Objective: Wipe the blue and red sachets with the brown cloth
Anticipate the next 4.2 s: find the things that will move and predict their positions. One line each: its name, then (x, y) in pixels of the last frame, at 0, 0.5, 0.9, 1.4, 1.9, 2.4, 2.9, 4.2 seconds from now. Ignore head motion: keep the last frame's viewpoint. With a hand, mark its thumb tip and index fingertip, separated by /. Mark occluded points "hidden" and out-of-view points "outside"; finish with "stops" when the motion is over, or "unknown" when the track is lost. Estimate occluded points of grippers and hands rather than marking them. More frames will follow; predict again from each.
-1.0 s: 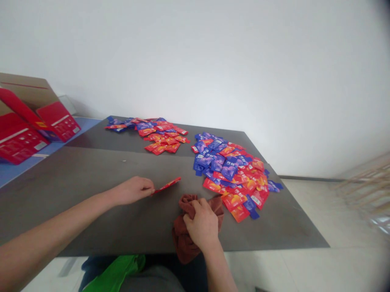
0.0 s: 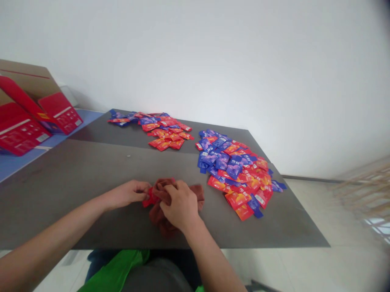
brown cloth: (172, 204) (166, 199) (171, 204) (178, 212) (182, 215) (178, 210) (166, 211) (172, 208)
red sachet: (154, 195) (154, 189) (163, 199) (159, 201) (159, 205) (157, 200) hidden (156, 199)
left hand: (150, 197)/(149, 202) (150, 191)/(145, 200) (152, 192)/(147, 202) (155, 196)/(148, 204) (154, 196)/(149, 203) (156, 202)/(156, 205) (156, 203)/(160, 204) (155, 202)/(152, 207)
right hand: (165, 199)/(165, 191) (167, 185)/(166, 179) unknown

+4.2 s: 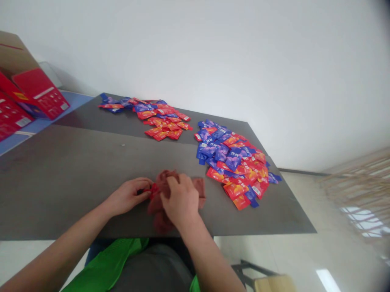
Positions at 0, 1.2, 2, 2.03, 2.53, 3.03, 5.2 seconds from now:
brown cloth: (171, 200) (191, 197) (193, 198) (191, 199) (185, 200) (193, 201) hidden
red sachet: (154, 191) (167, 191) (169, 191) (168, 191) (165, 191) (172, 188) (204, 168)
left hand: (153, 194)/(150, 198) (154, 192)/(149, 199) (153, 192)/(147, 199) (153, 192)/(147, 199) (151, 193)/(146, 199) (152, 193)/(148, 198) (148, 135)/(147, 135)
right hand: (168, 190)/(173, 186) (184, 185)/(186, 180) (186, 187)/(188, 183) (186, 186)/(189, 182) (185, 187)/(187, 183) (195, 186)/(197, 182) unknown

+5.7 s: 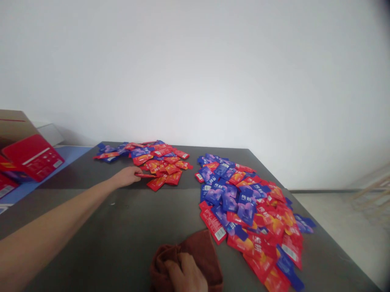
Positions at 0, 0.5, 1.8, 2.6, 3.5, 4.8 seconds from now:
brown cloth: hidden (182, 274) (180, 278) outside outside outside
red sachet: (146, 175) (129, 191) outside outside outside outside
left hand: (141, 178)/(142, 178) (127, 193)/(125, 194) outside/(157, 288) outside outside/(158, 277) (154, 276)/(155, 265)

